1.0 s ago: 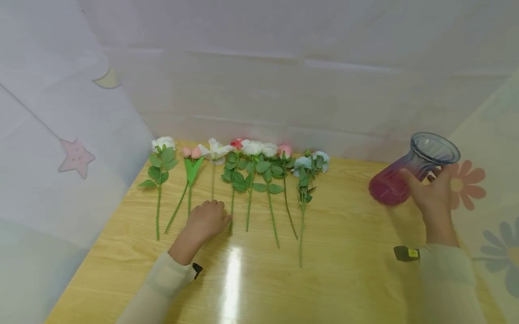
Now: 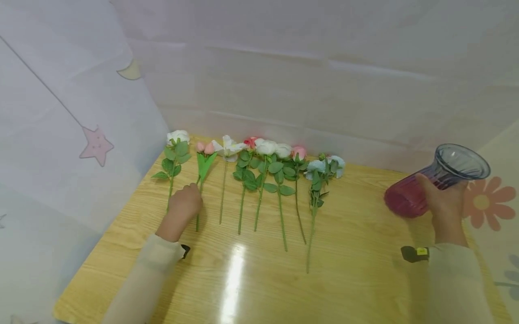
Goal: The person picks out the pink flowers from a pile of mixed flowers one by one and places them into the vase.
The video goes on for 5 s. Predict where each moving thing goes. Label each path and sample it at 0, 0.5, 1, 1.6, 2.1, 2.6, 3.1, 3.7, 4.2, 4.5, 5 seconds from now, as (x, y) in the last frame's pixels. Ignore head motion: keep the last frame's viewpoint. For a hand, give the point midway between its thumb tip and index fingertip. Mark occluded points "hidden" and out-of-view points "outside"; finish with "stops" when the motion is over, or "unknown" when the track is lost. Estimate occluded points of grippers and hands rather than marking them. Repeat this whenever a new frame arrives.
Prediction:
pink and blue glass vase: (432, 182) (433, 182) (432, 183) (432, 183) (432, 184) (433, 185) (432, 185) (429, 189) (425, 192) (421, 195) (413, 200)
pink tulip: (197, 183) (196, 183) (197, 184) (194, 177) (189, 166) (183, 164) (192, 157) (207, 157) (219, 158) (222, 159) (235, 156)
left hand: (199, 198) (194, 195) (194, 195) (194, 192) (187, 184) (186, 179) (193, 176) (209, 174) (220, 172) (224, 172) (236, 172)
right hand: (447, 171) (447, 171) (447, 172) (446, 172) (445, 174) (444, 176) (444, 177) (446, 182) (437, 183) (428, 185) (424, 192)

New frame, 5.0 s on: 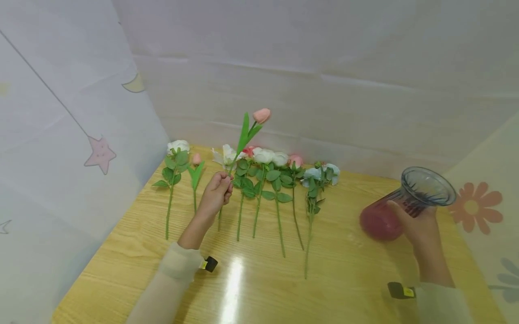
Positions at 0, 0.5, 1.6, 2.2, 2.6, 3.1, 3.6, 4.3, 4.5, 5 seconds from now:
pink and blue glass vase: (405, 204) (398, 211) (393, 217) (392, 217) (392, 217) (392, 218) stops
pink tulip: (234, 163) (247, 161) (280, 154) (299, 147) (318, 140) (354, 133) (395, 126) (443, 118) (438, 127) (435, 147)
left hand: (235, 178) (247, 179) (279, 176) (301, 174) (320, 169) (353, 166) (392, 162) (438, 155) (434, 160) (428, 176)
right hand: (414, 196) (400, 202) (392, 207) (391, 208) stops

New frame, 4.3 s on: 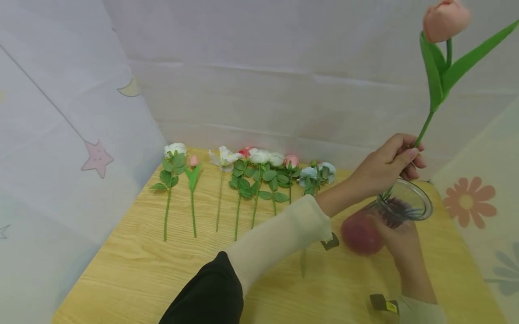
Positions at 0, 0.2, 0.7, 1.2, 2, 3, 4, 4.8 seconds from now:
pink tulip: (431, 114) (427, 124) (425, 143) (420, 159) (395, 165) (400, 208) stops
left hand: (427, 151) (424, 156) (419, 172) (413, 180) (406, 191) (390, 193) (298, 188) (251, 191)

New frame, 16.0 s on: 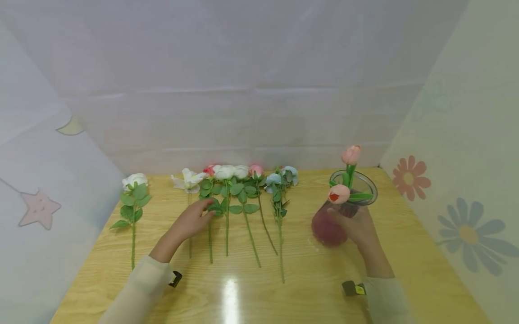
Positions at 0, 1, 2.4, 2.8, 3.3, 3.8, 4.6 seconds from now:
deep pink rose: (209, 208) (207, 211) (206, 209) (202, 206) (196, 200) (194, 194) (193, 192)
left hand: (220, 207) (214, 219) (212, 223) (209, 222) (203, 213) (202, 208) (201, 204)

